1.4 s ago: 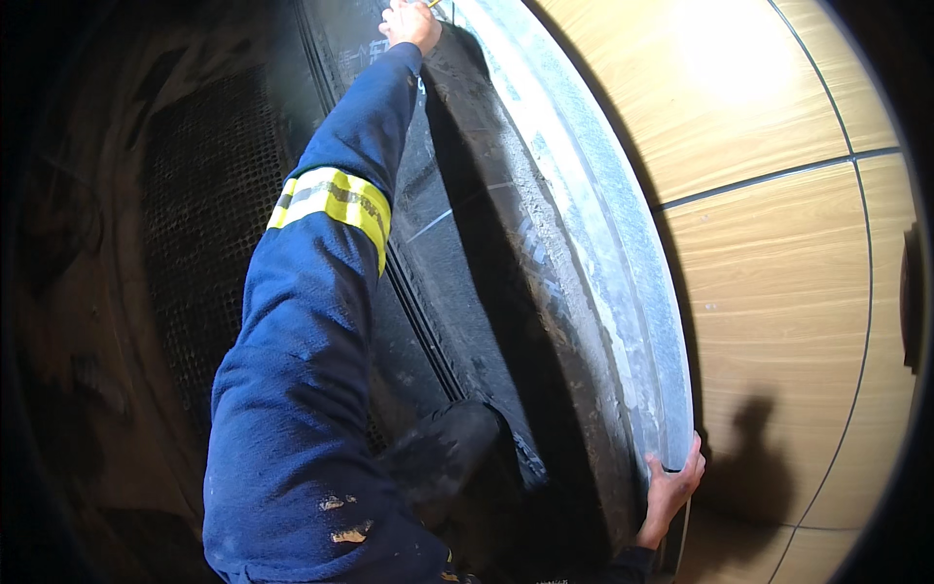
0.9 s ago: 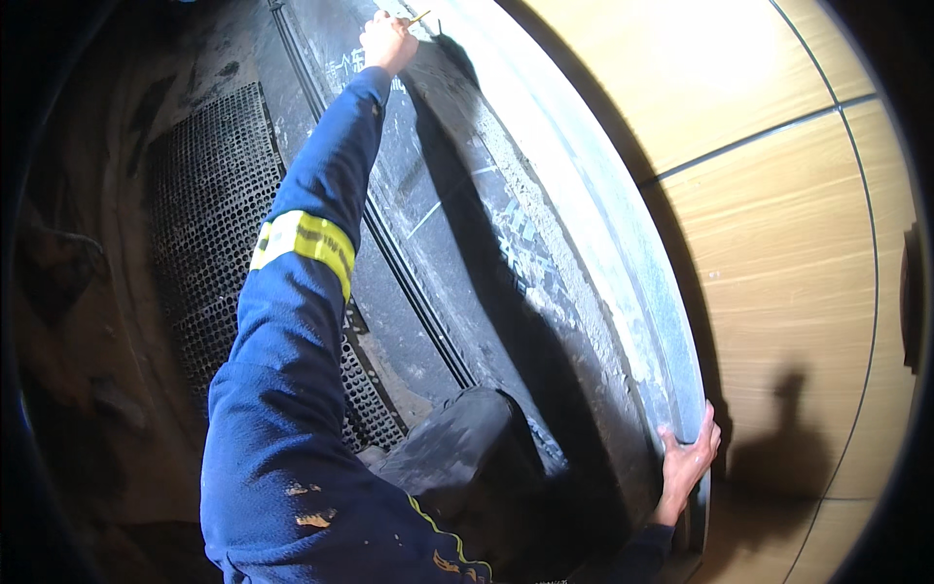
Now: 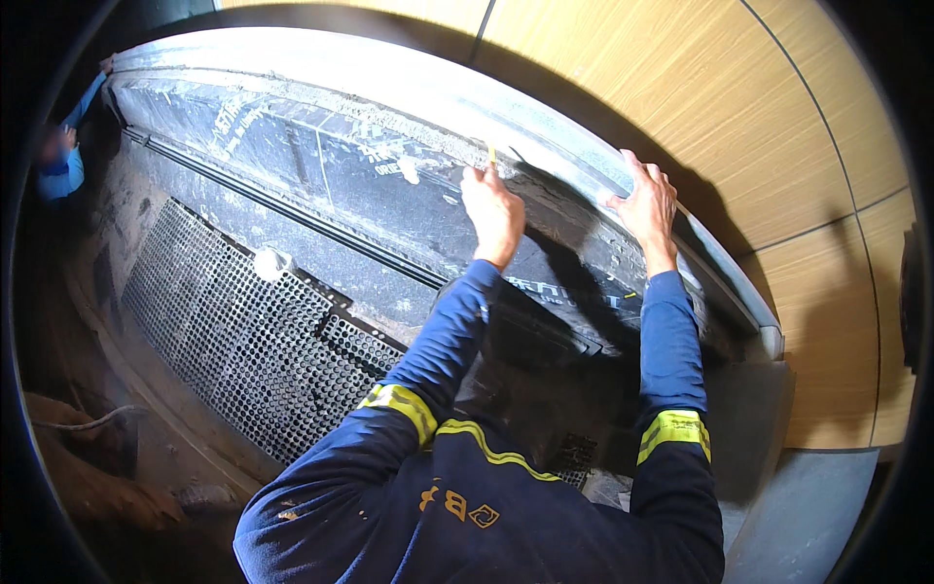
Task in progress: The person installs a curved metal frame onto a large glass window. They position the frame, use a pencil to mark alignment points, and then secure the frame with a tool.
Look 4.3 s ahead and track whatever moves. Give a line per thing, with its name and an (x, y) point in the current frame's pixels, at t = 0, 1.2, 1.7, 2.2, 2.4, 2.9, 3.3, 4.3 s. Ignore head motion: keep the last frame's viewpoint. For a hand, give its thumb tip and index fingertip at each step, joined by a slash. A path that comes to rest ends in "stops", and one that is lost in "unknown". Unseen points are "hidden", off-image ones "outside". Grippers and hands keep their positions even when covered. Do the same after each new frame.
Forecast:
yellow pencil: (492, 158) (302, 446) (196, 432) (342, 58) (326, 25) (277, 4) (273, 11) (272, 14)
long metal frame strip: (504, 117) (548, 138) (526, 121) (427, 78) (373, 55) (342, 54) (330, 51) (296, 50)
left hand: (493, 186)/(488, 166) (313, 453)/(308, 453) (233, 433)/(218, 444) (358, 98)/(341, 57) (356, 78)/(351, 37) (354, 70)/(349, 36) (359, 76)/(355, 42) (353, 73)/(343, 33)
right hand: (611, 198)/(626, 149) (609, 187)/(625, 141) (605, 184)/(619, 136) (622, 199)/(633, 150) (625, 205)/(635, 153) (573, 175)/(589, 113) (406, 105)/(426, 47) (391, 87)/(412, 54)

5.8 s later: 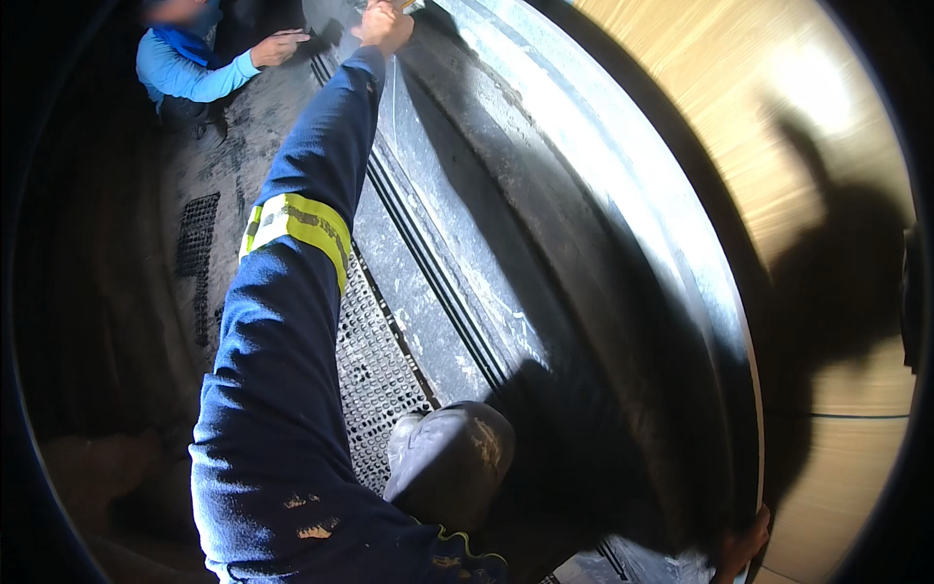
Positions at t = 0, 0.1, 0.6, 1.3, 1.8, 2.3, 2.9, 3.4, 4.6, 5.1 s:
yellow pencil: (413, 6) (475, 31) (591, 196) (602, 283) (321, 26) (431, 20) stops
long metal frame strip: (642, 175) (678, 215) (723, 331) (711, 286) (716, 285) (742, 463) (723, 414) (722, 384) (719, 341) (719, 338)
left hand: (386, 18)/(388, 8) (423, 33)/(425, 23) (575, 235)/(586, 211) (572, 311)/(579, 300) (304, 50)/(294, 54) (705, 456)/(744, 443) (725, 515)/(762, 497) (724, 510)/(765, 493) (732, 504)/(767, 489) (732, 504)/(765, 490)
right hand: (731, 514)/(761, 500) (730, 530)/(761, 518) (726, 518)/(763, 504) (728, 521)/(764, 507) (729, 534)/(758, 526) (716, 525)/(753, 513) (721, 530)/(760, 519) (722, 523)/(762, 512) stops

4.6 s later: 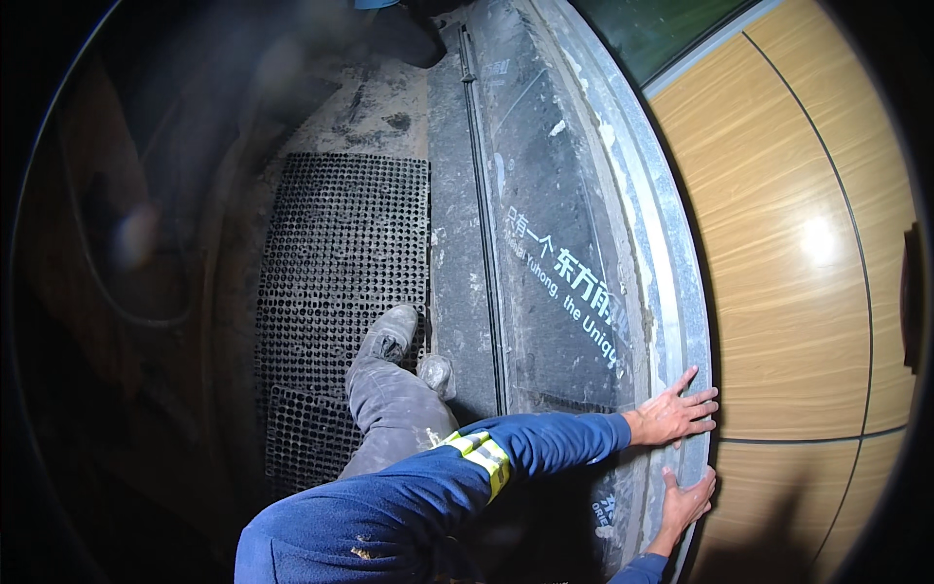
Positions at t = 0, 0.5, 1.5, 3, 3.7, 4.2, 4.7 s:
long metal frame strip: (674, 292) (674, 290) (677, 298) (526, 360) (531, 432) (507, 415) (513, 416)
left hand: (680, 444)/(714, 425) (680, 445)/(713, 426) (694, 438)/(672, 371) (548, 389)/(539, 387) (563, 486)/(569, 456) (481, 463)/(489, 432) (482, 450)/(496, 419)
right hand: (667, 476)/(707, 469) (667, 478)/(707, 469) (669, 476)/(707, 466) (537, 574)/(554, 571) (532, 557)/(554, 545) (506, 536)/(523, 526) (514, 528)/(522, 520)

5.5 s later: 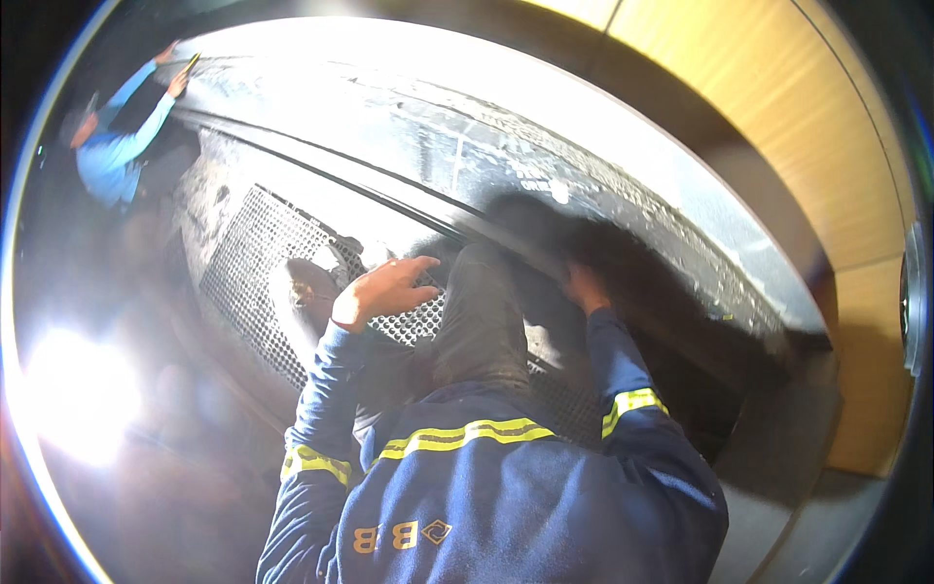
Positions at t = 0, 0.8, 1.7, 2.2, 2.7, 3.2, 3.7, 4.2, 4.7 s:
long metal frame strip: (438, 209) (456, 207) (365, 174) (391, 161) (482, 195) (487, 192) (476, 179) (429, 150) (438, 138)
left hand: (435, 292)/(436, 257) (521, 228)/(500, 177) (390, 160)/(382, 180) (406, 152)/(402, 151) (405, 152)/(409, 152) (395, 145)/(398, 143) (393, 139)/(398, 140) (397, 142)/(403, 138) (418, 131)/(420, 126)
right hand: (562, 280)/(568, 259) (580, 281)/(587, 263) (583, 279)/(602, 269) (607, 269)/(618, 250) (623, 273)/(629, 258) (633, 262)/(634, 253) (636, 267)/(642, 262) (630, 251)/(639, 240) (632, 267)/(645, 250)

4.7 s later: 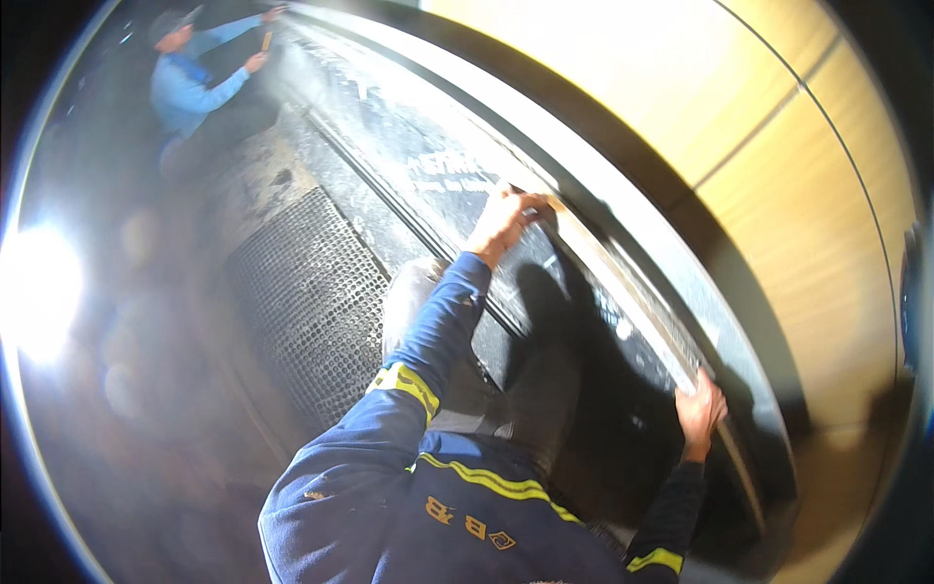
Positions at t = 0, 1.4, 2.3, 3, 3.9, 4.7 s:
long metal frame strip: (547, 209) (660, 258) (717, 356) (747, 406) (747, 422) (746, 429)
left hand: (531, 194)/(533, 189) (677, 308)/(714, 281) (673, 308)/(716, 320) (703, 397)/(710, 382) (702, 402)/(700, 394) (695, 405)/(690, 395)
right hand: (684, 388)/(700, 374) (707, 361)/(726, 322) (747, 439)/(770, 418) (758, 426)/(770, 411) (756, 448)/(772, 437) (764, 447)/(776, 433)

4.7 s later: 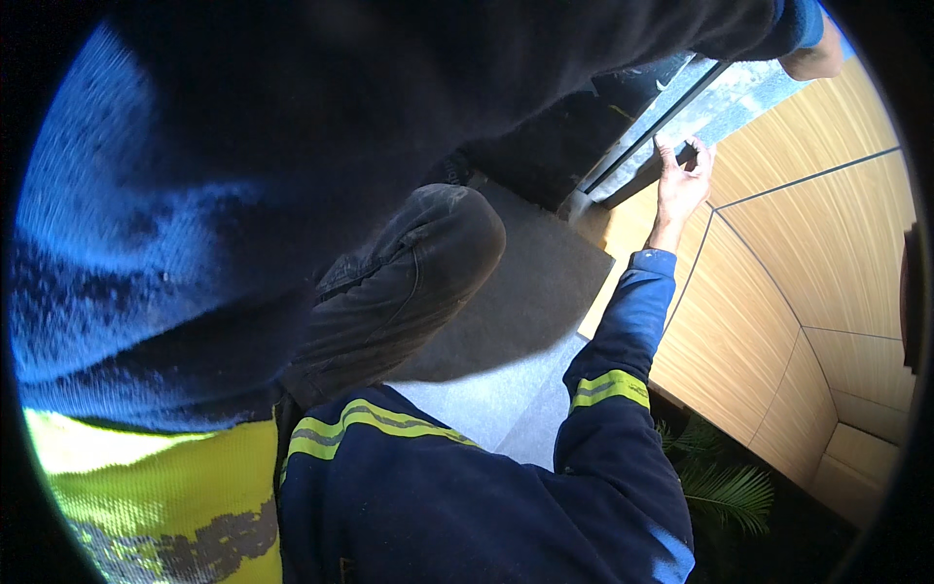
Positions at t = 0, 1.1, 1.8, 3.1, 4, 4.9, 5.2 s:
right hand: (661, 139)/(688, 136) (662, 140)/(687, 136) (663, 142)/(686, 139) (671, 133)/(710, 124) (659, 136)/(706, 126) (681, 123)/(706, 112) (673, 116)/(724, 125)

